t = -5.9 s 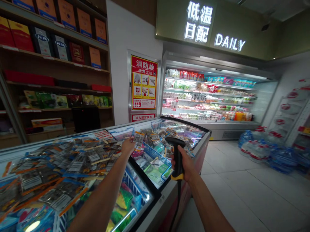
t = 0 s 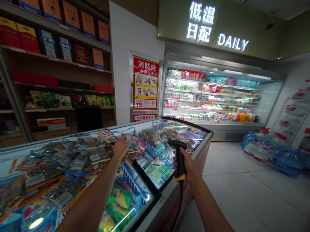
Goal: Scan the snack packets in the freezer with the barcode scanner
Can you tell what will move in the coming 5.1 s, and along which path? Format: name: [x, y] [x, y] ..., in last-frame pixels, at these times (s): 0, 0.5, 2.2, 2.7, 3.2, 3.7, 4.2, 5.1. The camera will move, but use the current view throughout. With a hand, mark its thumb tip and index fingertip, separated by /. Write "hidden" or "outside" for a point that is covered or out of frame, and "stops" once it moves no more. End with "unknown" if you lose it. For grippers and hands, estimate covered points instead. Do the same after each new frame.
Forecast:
black and yellow barcode scanner: [179, 159] [194, 160] [176, 164] [175, 159] [179, 155] [182, 155] [179, 155] [177, 155]
clear snack packet with orange edges: hidden [156, 138] [155, 148] [132, 146] stops
left hand: [126, 143]/[127, 138] [154, 145]/[153, 140] [151, 142]/[154, 141] [128, 136]/[131, 135] [129, 134]/[129, 130] [161, 142]/[161, 140] [152, 146]/[151, 146] [155, 147]/[155, 143]
right hand: [180, 148]/[176, 153] [194, 149]/[190, 153] [175, 151]/[170, 156] [175, 147]/[171, 152] [178, 145]/[176, 150] [182, 145]/[179, 149] [179, 144]/[176, 149] [178, 143]/[173, 148]

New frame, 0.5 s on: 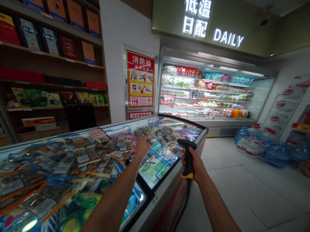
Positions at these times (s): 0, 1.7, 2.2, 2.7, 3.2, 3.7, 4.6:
black and yellow barcode scanner: [188, 158] [170, 163] [169, 158] [173, 154] [177, 153] [174, 153] [171, 154]
clear snack packet with orange edges: [151, 137] [150, 147] [125, 145] stops
left hand: [148, 144]/[147, 138] [146, 140]/[149, 139] [121, 135]/[124, 134] [122, 133]/[121, 129] [156, 140]/[156, 138] [146, 144]/[146, 145] [149, 146]/[149, 141]
right hand: [189, 147]/[184, 151] [169, 149]/[164, 155] [169, 146]/[165, 151] [172, 143]/[170, 148] [176, 143]/[173, 147] [173, 142]/[170, 147] [172, 141]/[167, 146]

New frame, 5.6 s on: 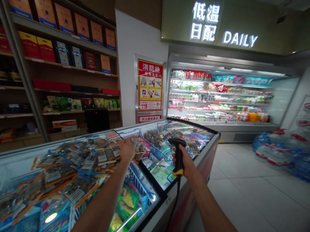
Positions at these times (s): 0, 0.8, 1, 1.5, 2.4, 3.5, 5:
black and yellow barcode scanner: [178, 155] [193, 157] [189, 156] [186, 157] [183, 157] [193, 158] [177, 159]
clear snack packet with barcode label: hidden hidden [172, 150] [165, 150] [139, 137] hidden hidden
clear snack packet with orange edges: hidden hidden hidden hidden hidden [173, 146] [134, 146]
left hand: [130, 145]/[130, 139] [179, 151]/[179, 147] [171, 148]/[171, 149] [165, 149]/[165, 146] [140, 138]/[138, 133] [177, 151]/[172, 144] [132, 141]/[128, 131]
right hand: [179, 145]/[175, 150] [193, 146]/[190, 151] [190, 146]/[186, 150] [186, 146]/[182, 151] [184, 145]/[180, 150] [194, 147]/[190, 152] [176, 147]/[173, 152]

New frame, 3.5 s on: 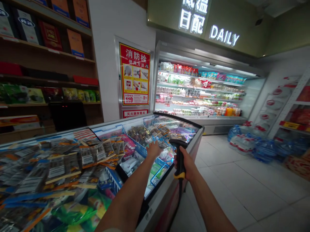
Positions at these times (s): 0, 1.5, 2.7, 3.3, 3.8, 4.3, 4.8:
black and yellow barcode scanner: [180, 158] [162, 163] [206, 159] [206, 155] [209, 156] [202, 155] [199, 162]
clear snack packet with orange edges: [159, 144] [110, 148] hidden hidden hidden hidden hidden
clear snack packet with yellow edges: hidden hidden [181, 144] [174, 150] [162, 167] stops
left hand: [163, 150]/[158, 142] [107, 143]/[102, 130] [181, 146]/[181, 139] [183, 145]/[180, 139] [171, 128]/[169, 124] unknown
right hand: [180, 146]/[176, 151] [161, 149]/[157, 155] [205, 148]/[200, 151] [205, 146]/[200, 149] [209, 147]/[203, 149] [202, 145]/[196, 148] [198, 150]/[191, 153]

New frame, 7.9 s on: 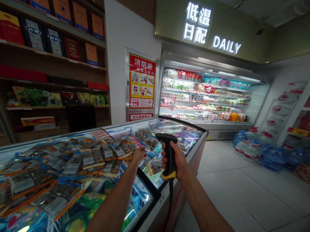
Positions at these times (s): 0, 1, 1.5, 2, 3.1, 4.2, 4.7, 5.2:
black and yellow barcode scanner: [169, 155] [169, 153] [169, 154] [169, 155] [168, 157] [174, 161] [170, 157] [177, 159]
clear snack packet with blue edges: [151, 144] [151, 144] [150, 145] [150, 144] [152, 144] [150, 144] [127, 134] [101, 140]
left hand: [148, 152]/[147, 150] [147, 150]/[148, 147] [147, 149]/[148, 148] [147, 149]/[147, 148] [149, 146]/[149, 145] [148, 142]/[149, 145] [122, 134]/[123, 136] [120, 139]/[118, 132]
right hand: [171, 141]/[165, 147] [170, 140]/[165, 146] [169, 140]/[164, 146] [169, 142]/[165, 147] [168, 143]/[164, 149] [173, 148]/[169, 153] [169, 145]/[167, 151] [177, 148]/[175, 153]

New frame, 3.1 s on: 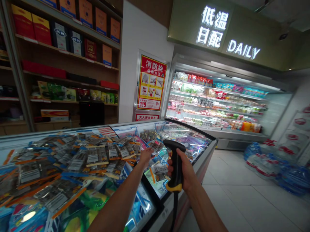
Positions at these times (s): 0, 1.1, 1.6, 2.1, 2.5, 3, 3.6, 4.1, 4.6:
black and yellow barcode scanner: [176, 164] [181, 171] [177, 165] [185, 168] [189, 171] [180, 172] [183, 171] [187, 168] [187, 169]
clear snack packet with blue edges: [157, 148] [155, 147] [133, 134] [108, 137] hidden hidden hidden hidden hidden
clear snack packet with orange edges: [159, 172] [159, 172] [159, 172] [159, 172] [163, 169] [156, 150] [151, 140] [141, 140] hidden
left hand: [154, 149]/[154, 148] [153, 145]/[155, 148] [128, 133]/[128, 136] [126, 138]/[124, 131] [160, 176]/[159, 167] [157, 156]/[152, 151] [154, 143]/[148, 135] [144, 138]/[144, 139] [158, 149]/[159, 147]
right hand: [176, 149]/[171, 155] [182, 155]/[176, 160] [177, 151]/[174, 157] [185, 155]/[182, 161] [190, 157]/[186, 163] [181, 156]/[175, 163] [183, 155]/[179, 161] [188, 154]/[183, 159] [187, 155]/[182, 159]

